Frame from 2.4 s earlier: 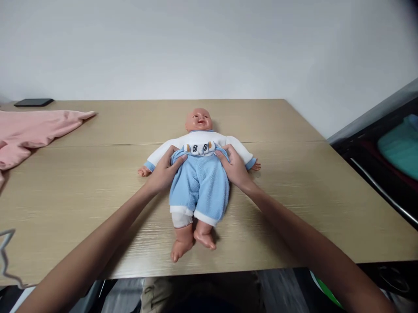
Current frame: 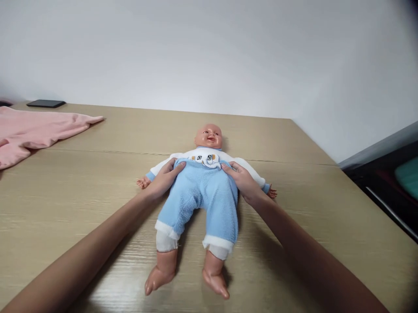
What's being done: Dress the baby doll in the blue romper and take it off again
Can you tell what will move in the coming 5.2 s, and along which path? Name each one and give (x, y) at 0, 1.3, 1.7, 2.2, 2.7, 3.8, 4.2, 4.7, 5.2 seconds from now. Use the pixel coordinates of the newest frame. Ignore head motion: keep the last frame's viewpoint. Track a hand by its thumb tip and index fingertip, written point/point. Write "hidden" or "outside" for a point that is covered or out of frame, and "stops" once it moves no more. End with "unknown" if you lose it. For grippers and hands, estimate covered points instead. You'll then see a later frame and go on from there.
baby doll in white top: (205, 174) (208, 177) (209, 178) (208, 180) (206, 178) (202, 179) stops
blue romper with elephant bib: (203, 193) (207, 201) (208, 202) (206, 204) (204, 204) (200, 204) stops
left hand: (188, 162)/(189, 163) (177, 173)/(179, 175) (174, 170)/(183, 172) (175, 172)/(179, 174) (171, 169)/(172, 173) (161, 178)/(161, 176) (164, 155)/(163, 161) unknown
right hand: (221, 164)/(219, 167) (240, 184)/(244, 189) (246, 186)/(247, 190) (242, 179)/(239, 183) (241, 178)/(243, 169) (182, 159)/(174, 153) (169, 162)/(171, 162) (170, 150)/(174, 156) (184, 154)/(183, 151)

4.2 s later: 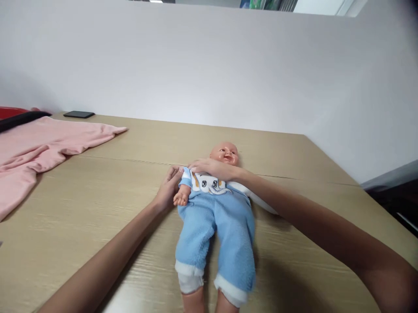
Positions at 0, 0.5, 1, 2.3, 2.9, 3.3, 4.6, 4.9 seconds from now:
baby doll in white top: (217, 195) (216, 192) (216, 194) (229, 193) (228, 197) (229, 195) (223, 196) (223, 196)
blue romper with elephant bib: (216, 221) (215, 217) (216, 220) (230, 221) (228, 223) (230, 221) (224, 223) (225, 223)
right hand: (191, 175)/(192, 175) (191, 163)/(193, 169) (203, 168)/(201, 164) (264, 197)/(261, 189) (288, 204)/(293, 191) (257, 191)/(265, 185) unknown

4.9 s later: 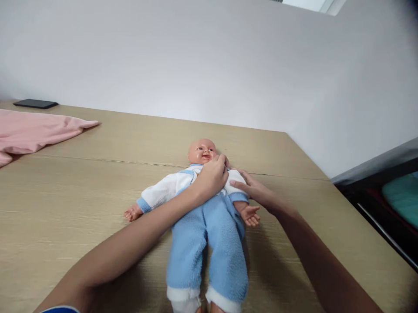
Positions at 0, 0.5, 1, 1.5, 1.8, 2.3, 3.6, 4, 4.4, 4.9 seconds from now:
blue romper with elephant bib: (206, 224) (205, 224) (205, 222) (210, 222) (213, 222) (212, 222) (210, 226) (210, 228) (210, 229) (211, 232)
left hand: (222, 169)/(228, 168) (224, 169)/(227, 168) (179, 198)/(179, 193) (180, 189)/(175, 197) (182, 195)/(179, 202) (185, 202)/(183, 201) (181, 193)/(178, 196) (181, 195)/(178, 197) (182, 195)/(174, 197) outside/(176, 292)
right hand: (229, 178)/(226, 171) (258, 194)/(253, 192) (233, 209)/(236, 212) (241, 197)/(242, 194) (235, 195)/(232, 192) (238, 192)/(239, 195) (195, 299)/(200, 303) outside outside outside/(212, 300)

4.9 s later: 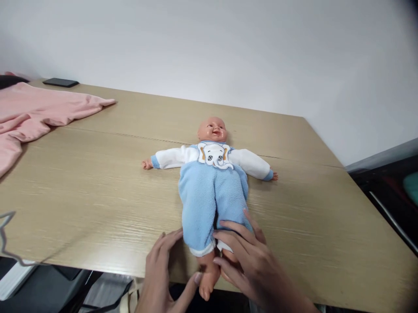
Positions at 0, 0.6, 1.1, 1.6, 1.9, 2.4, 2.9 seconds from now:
left hand: (191, 267)/(183, 235) (190, 264)/(182, 246) (191, 263)/(178, 242) (191, 274)/(186, 240) (175, 265)/(184, 238) (170, 280)/(170, 230) (246, 172)/(249, 150)
right hand: (219, 252)/(211, 241) (212, 249)/(209, 246) (245, 255)/(234, 258) (222, 273)/(238, 236) (238, 265)/(236, 243) (266, 237)/(286, 213) (261, 171)/(262, 161)

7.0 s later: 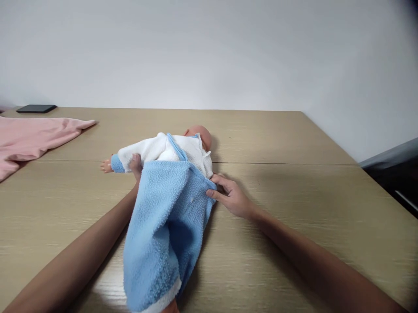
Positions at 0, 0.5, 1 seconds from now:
baby doll in white top: (176, 178) (178, 178) (195, 184)
blue romper with elephant bib: (167, 222) (171, 219) (191, 230)
right hand: (206, 192)/(208, 192) (209, 186)/(217, 177) (225, 171)/(208, 166)

